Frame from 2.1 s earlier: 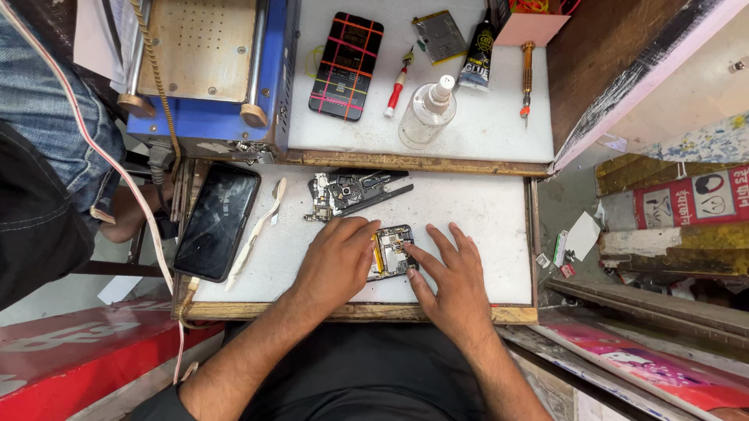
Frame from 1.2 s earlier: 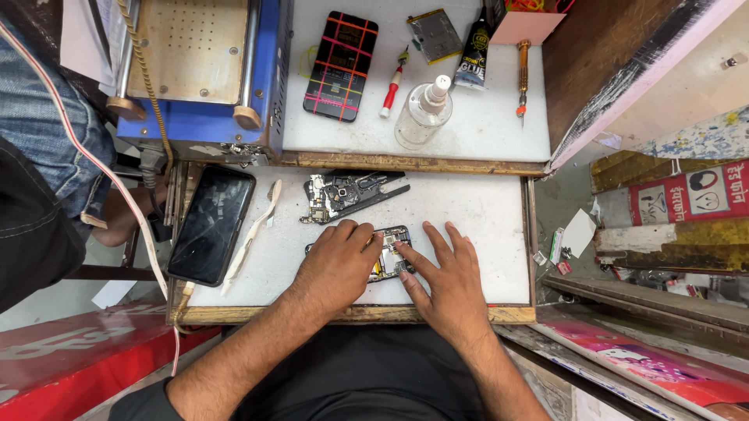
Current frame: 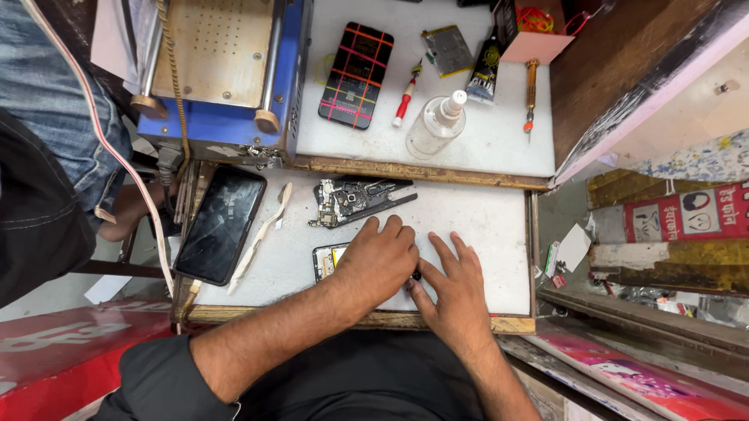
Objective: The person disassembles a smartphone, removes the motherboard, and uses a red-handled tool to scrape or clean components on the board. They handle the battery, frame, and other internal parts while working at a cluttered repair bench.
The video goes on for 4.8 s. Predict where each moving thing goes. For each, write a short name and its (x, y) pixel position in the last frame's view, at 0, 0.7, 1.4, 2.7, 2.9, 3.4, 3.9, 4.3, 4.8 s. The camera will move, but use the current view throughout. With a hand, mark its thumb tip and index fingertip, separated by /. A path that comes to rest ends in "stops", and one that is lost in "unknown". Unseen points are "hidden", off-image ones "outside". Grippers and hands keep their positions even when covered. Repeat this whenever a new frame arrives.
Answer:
opened smartphone with yellow-edged battery: (349, 261) (373, 262) (410, 265) stops
left hand: (397, 272)/(395, 259) (369, 265)/(368, 240) (357, 308)/(359, 285) (365, 300)/(364, 276) (364, 299)/(364, 276) (363, 300)/(365, 277) (353, 289)/(355, 273) (332, 222)/(328, 200) (347, 213)/(342, 195)
right hand: (411, 284)/(414, 256) (413, 281)/(429, 254) (422, 255)/(410, 238) (410, 279)/(395, 256) (409, 280)/(394, 256) (421, 282)/(394, 255) (422, 283)/(393, 257) (432, 268)/(425, 245) (431, 268)/(425, 246)

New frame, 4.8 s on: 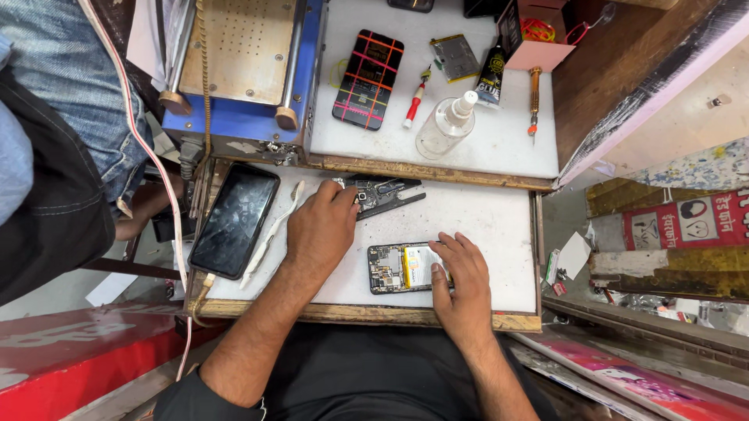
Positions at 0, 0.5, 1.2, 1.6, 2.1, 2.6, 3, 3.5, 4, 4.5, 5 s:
tiny black camera module: hidden (359, 238) hidden hidden (345, 255) stops
left hand: (357, 211)/(353, 194) (354, 242)/(355, 231) (367, 200)/(366, 188) (362, 238)/(361, 232) (397, 279)/(396, 272) (381, 285)/(390, 265) (376, 296)/(389, 273) (369, 278)/(379, 257) (344, 264)/(342, 250) stops
right hand: (438, 267)/(434, 245) (436, 268)/(429, 249) (436, 268)/(429, 252) (436, 269)/(428, 252) (435, 268)/(428, 253) (435, 269)/(428, 254) (433, 269)/(426, 255) (431, 271)/(423, 251) (411, 282)/(441, 229) (497, 257)/(503, 235) (485, 261)/(488, 238)

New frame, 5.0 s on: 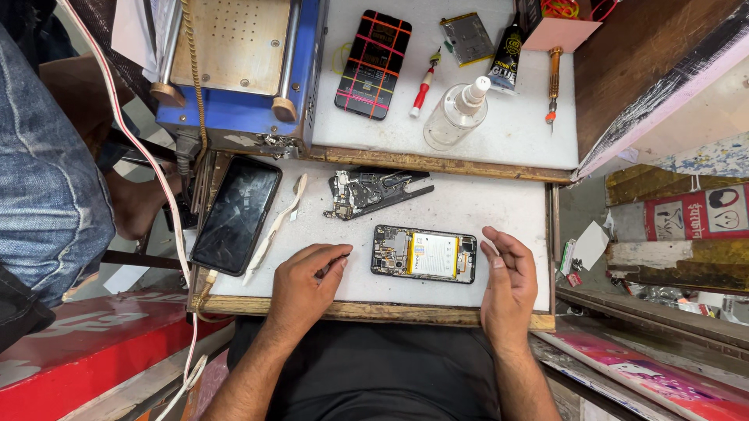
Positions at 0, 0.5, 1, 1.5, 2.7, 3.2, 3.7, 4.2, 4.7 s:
tiny black camera module: (348, 255) (384, 260) (396, 259) (393, 262) (390, 263) hidden hidden hidden hidden
left hand: (344, 261)/(348, 247) (371, 270)/(378, 257) (386, 275)/(392, 258) (383, 279)/(392, 262) (384, 291)/(390, 265) (389, 287)/(391, 264) (393, 276)/(394, 260) (391, 277)/(387, 250) (376, 298)/(389, 273)
right hand: (497, 259)/(500, 235) (478, 263)/(483, 241) (478, 264)/(478, 244) (476, 265)/(474, 246) (476, 264)/(472, 247) (474, 266)/(470, 249) stops

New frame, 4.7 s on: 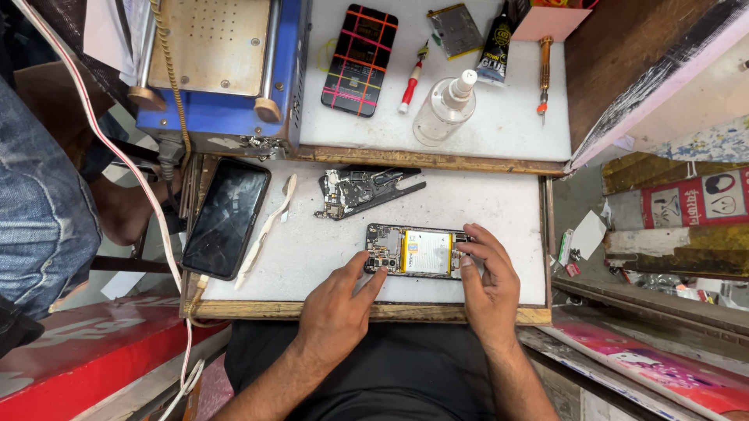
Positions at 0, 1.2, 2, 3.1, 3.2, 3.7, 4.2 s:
small circuit board: (330, 212) (330, 212) (320, 233) (325, 231) (326, 234) (330, 242) (326, 245)
left hand: (368, 295)/(380, 270) (340, 251)/(336, 223) (325, 252)/(312, 225) (331, 256)/(319, 227) (331, 255)/(319, 230) (332, 253)/(323, 236) (332, 255)/(319, 229)
right hand: (465, 261)/(459, 246) (428, 266)/(424, 249) (440, 262)/(438, 241) (424, 285)/(424, 240) (424, 282)/(426, 235) (415, 270)/(442, 221) (441, 246)/(464, 205)

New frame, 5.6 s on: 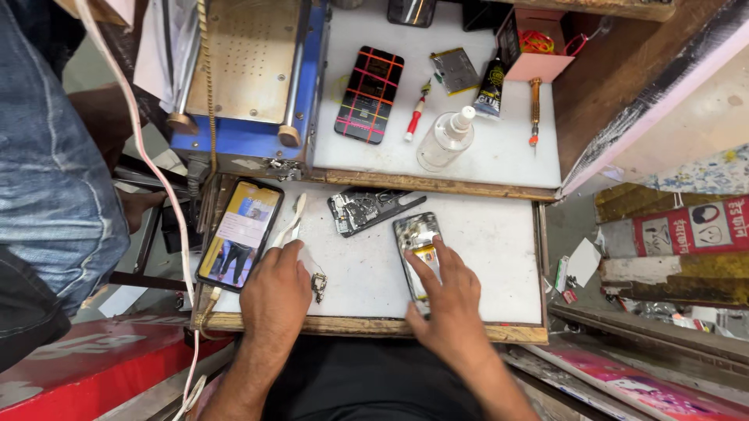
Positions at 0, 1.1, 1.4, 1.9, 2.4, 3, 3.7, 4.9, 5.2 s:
black phone inner frame: (373, 208) (354, 244) stops
small circuit board: (318, 285) hidden hidden (298, 277) (298, 276) (299, 277) (285, 280) hidden hidden
clear spray bottle: (446, 139) (446, 139) (446, 139) (434, 132) (505, 108) (508, 114) stops
red-handled screwdriver: (415, 118) (415, 118) (415, 118) (415, 118) (415, 118) (404, 116) (405, 256) (296, 287) (294, 290)
left hand: (302, 265)/(297, 244) (350, 293)/(326, 247) (320, 299)/(312, 255) (302, 284)/(295, 258) (300, 282)/(294, 261) (300, 282)/(293, 266) (316, 311)/(308, 292) (313, 294)/(298, 281) (312, 296)/(292, 281)
right hand: (412, 305)/(410, 252) (439, 301)/(429, 263) (440, 292)/(427, 244) (424, 155)/(455, 105) (491, 132)/(533, 89) (426, 139)/(400, 112) (394, 256)/(395, 240) (423, 299)/(406, 274) (428, 300)/(414, 271)

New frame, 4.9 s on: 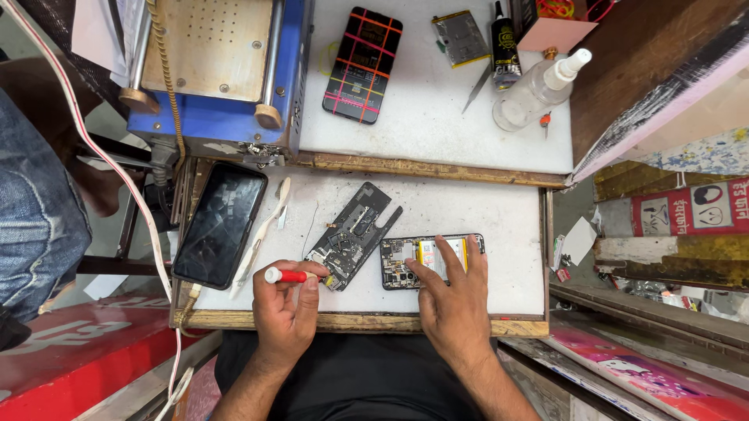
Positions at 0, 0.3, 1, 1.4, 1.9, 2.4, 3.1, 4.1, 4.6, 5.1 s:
red-handled screwdriver: (295, 276) (292, 279) (297, 278) (299, 275) (310, 262) (331, 233) (288, 229) (324, 247) (316, 238) (308, 257)
black motherboard cover plate: hidden hidden hidden hidden hidden hidden hidden hidden (346, 253) (358, 240)
left hand: (312, 282)/(297, 268) (312, 284)/(291, 268) (315, 283)/(288, 261) (318, 283)/(276, 252) (327, 267)/(290, 244) (346, 237)/(319, 213) (298, 236)/(264, 200) (342, 271)/(333, 236) (327, 245)/(335, 239) (338, 266)/(324, 251)
right hand: (429, 288)/(411, 261) (433, 289)/(420, 259) (433, 284)/(414, 264) (424, 285)/(415, 262) (424, 287)/(416, 266) (424, 287)/(416, 265) (428, 286)/(422, 265) (432, 288)/(428, 268) (375, 284)/(379, 245) (383, 252)/(382, 228)

